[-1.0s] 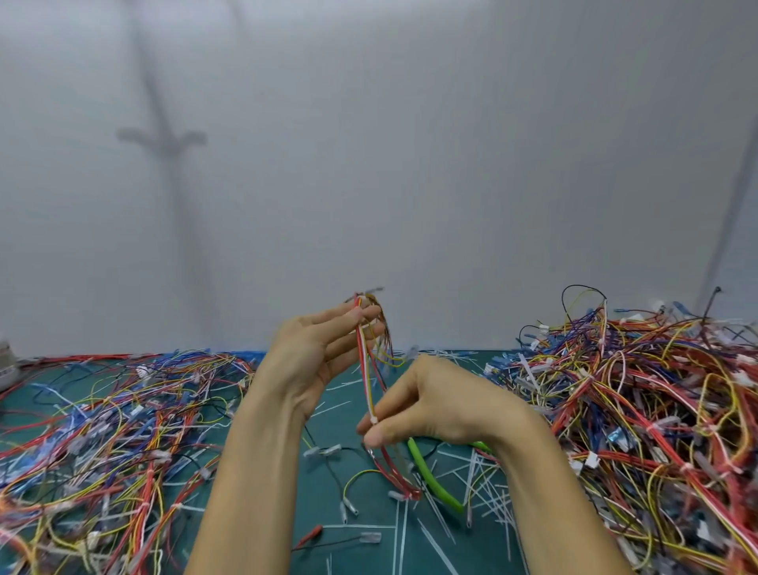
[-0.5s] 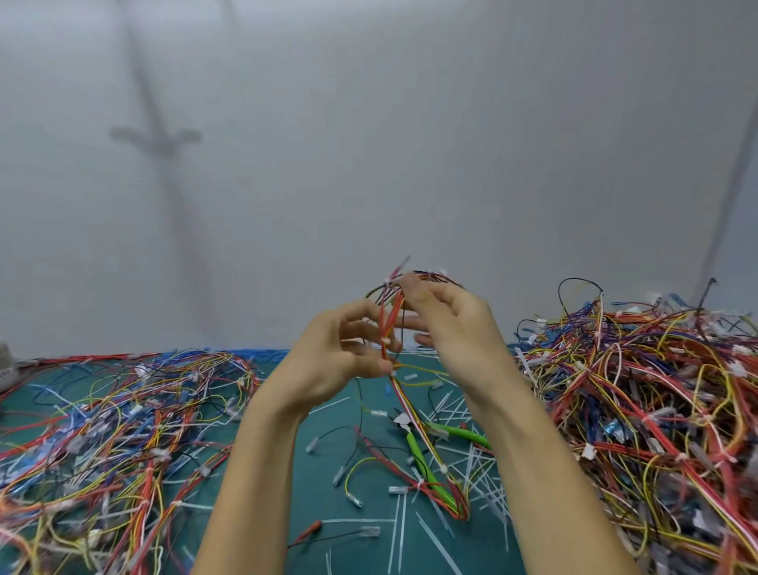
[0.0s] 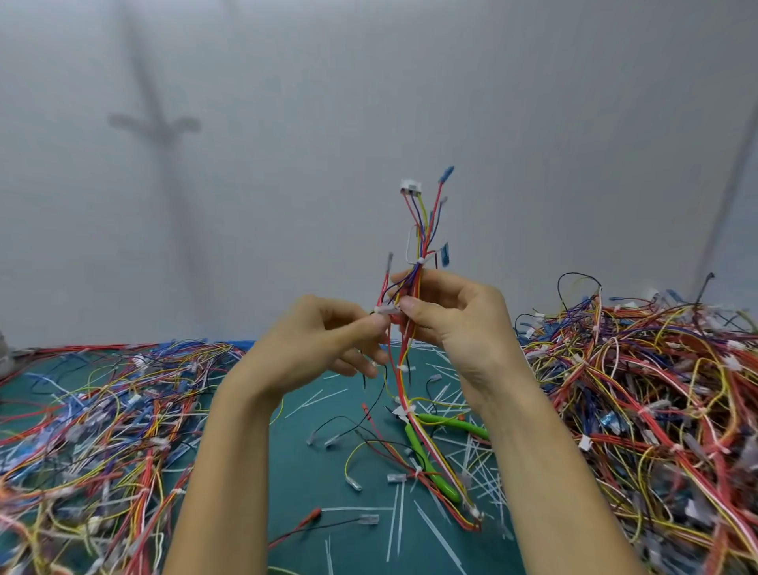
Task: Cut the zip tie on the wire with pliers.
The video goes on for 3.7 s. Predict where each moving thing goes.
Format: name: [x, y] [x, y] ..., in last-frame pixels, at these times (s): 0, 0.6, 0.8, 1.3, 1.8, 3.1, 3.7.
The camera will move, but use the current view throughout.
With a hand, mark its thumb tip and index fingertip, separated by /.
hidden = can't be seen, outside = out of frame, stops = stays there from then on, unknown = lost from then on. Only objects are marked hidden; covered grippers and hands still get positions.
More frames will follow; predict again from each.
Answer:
multicolored wire harness with zip ties: [403, 362] [414, 360] [413, 359] [405, 362] [403, 361] [458, 347] [407, 361]
left hand: [390, 316]/[387, 338] [384, 285]/[393, 276] [395, 288]/[395, 278] [392, 284]/[404, 280] [372, 265]/[388, 267] [337, 298]/[354, 263] [413, 323]/[411, 313]
right hand: [403, 303]/[392, 280] [387, 308]/[364, 306] [391, 283]/[367, 301] [384, 296]/[373, 298] [379, 320]/[381, 320] [475, 269]/[472, 257] [425, 265]/[419, 275]

